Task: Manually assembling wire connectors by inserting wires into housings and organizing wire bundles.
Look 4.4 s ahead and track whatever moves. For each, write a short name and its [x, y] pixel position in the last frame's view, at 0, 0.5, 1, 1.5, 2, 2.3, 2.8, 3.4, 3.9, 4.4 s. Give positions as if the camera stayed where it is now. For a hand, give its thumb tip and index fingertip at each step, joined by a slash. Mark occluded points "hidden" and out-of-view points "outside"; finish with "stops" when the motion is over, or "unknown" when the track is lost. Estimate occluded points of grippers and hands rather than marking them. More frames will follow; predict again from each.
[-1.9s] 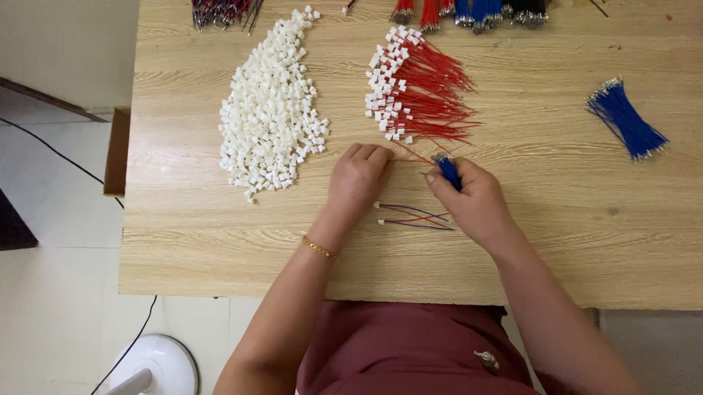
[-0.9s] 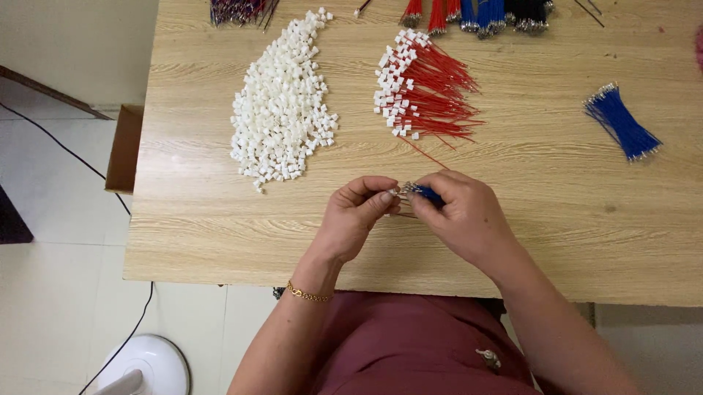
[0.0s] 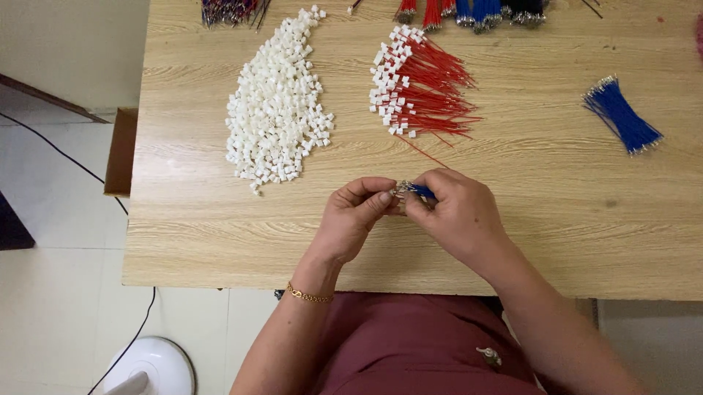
bundle of blue wires: [421, 192] [420, 191] [420, 191] [484, 139] [443, 151] [432, 161] [424, 179] stops
red wire with white connector: [404, 197] [406, 197] [406, 195] [418, 203] stops
red wire with white connector: [417, 149] [417, 149] [417, 149] [417, 149] [413, 146] [404, 152] [409, 182] [406, 182] stops
left hand: [390, 194]/[392, 184] [389, 195]/[391, 185] [395, 193]/[397, 186] [397, 182]/[396, 173] [393, 138]/[391, 132] [387, 154]/[388, 150] [396, 184]/[397, 177] [392, 180]/[396, 179] [389, 179]/[393, 178] [385, 186]/[390, 175]
right hand: [410, 194]/[414, 190] [408, 194]/[415, 189] [407, 194]/[411, 190] [471, 136]/[468, 156] [435, 154]/[435, 166] [428, 166]/[429, 182] [415, 181]/[414, 186] [412, 186]/[411, 186] [405, 185]/[412, 188] [412, 182]/[417, 176]

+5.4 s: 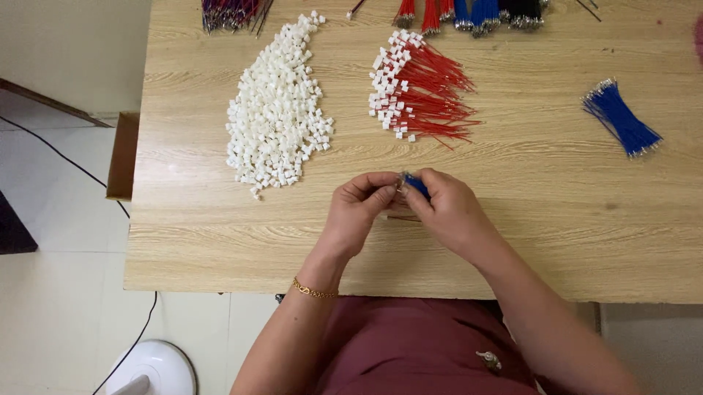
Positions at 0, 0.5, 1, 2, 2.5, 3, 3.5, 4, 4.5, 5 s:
bundle of blue wires: [416, 185] [483, 136] [459, 150] [431, 181] [424, 183] [422, 188] [420, 187] [423, 169] [450, 156] [430, 167]
red wire with white connector: [404, 192] [419, 187] stops
red wire with white connector: hidden [436, 137] [427, 135] [409, 192] [404, 194] [403, 198] [403, 197] [408, 186] [416, 185] [416, 185]
red wire with white connector: hidden hidden hidden [411, 157] [411, 157] [411, 157] [411, 157] [411, 157] [415, 155] [408, 171]
left hand: [395, 189]/[396, 180] [412, 157]/[411, 143] [408, 137]/[408, 130] [394, 188]/[398, 185] [386, 186]/[394, 185] [381, 179]/[395, 181] [384, 180]/[397, 181] [393, 175]/[399, 173] [393, 149]/[396, 141] [397, 175]/[403, 165]
right hand: [406, 186]/[412, 187] [477, 136]/[467, 144] [447, 150]/[452, 167] [414, 190]/[417, 191] [405, 191]/[412, 192] [407, 192]/[411, 192] [405, 192]/[413, 188] [417, 188]/[415, 189] [444, 151]/[442, 170] [422, 171]/[425, 182]

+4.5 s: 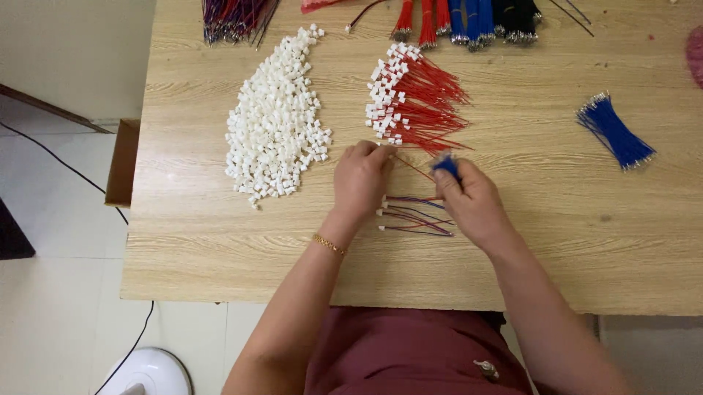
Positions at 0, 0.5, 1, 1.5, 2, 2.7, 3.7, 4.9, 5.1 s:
bundle of blue wires: [446, 168] [426, 179] [427, 194] [421, 200] [418, 200] [410, 203] [435, 167] [428, 193] [429, 192]
red wire with white connector: [412, 166] [405, 183] [405, 203] [403, 205] [402, 207] [400, 209] [414, 185] stops
red wire with white connector: [402, 148] [402, 148] [402, 148] [402, 148] [402, 148] [402, 148] [401, 150] [407, 195] [407, 198]
left hand: [390, 160]/[393, 152] [393, 186]/[399, 177] [390, 199]/[394, 193] [384, 193]/[395, 189] [382, 195]/[394, 192] [388, 197]/[396, 194] [380, 152]/[376, 146] [392, 192]/[394, 188] [393, 194]/[397, 184]
right hand: [440, 163]/[438, 182] [418, 183]/[421, 194] [410, 202]/[415, 197] [405, 205]/[413, 196] [406, 205]/[412, 195] [398, 205]/[406, 198] [429, 170]/[429, 181] [408, 197]/[412, 192] [413, 197]/[417, 190]

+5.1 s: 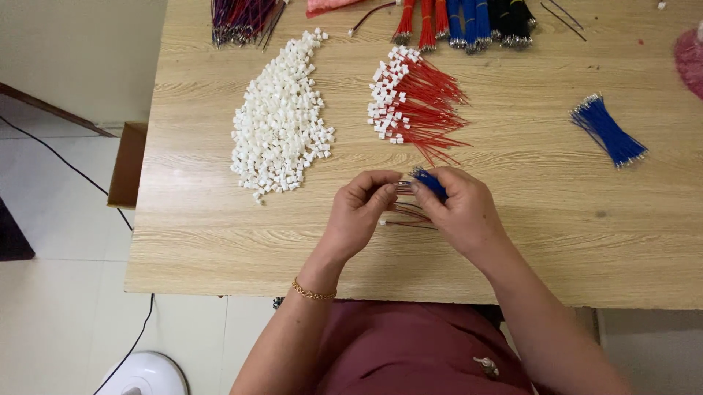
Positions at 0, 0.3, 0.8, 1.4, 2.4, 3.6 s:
bundle of blue wires: [429, 183] [424, 187] [423, 186] [423, 186] [478, 144] [457, 158]
left hand: [395, 186]/[399, 177] [383, 187]/[392, 179] [389, 188]/[396, 181] [387, 189]/[394, 182] [391, 160]/[388, 156] [393, 123]/[394, 113]
right hand: [414, 188]/[418, 181] [410, 191]/[414, 187] [407, 189]/[416, 189] [409, 190]/[419, 189] [471, 145]/[460, 152] [444, 163]/[441, 160]

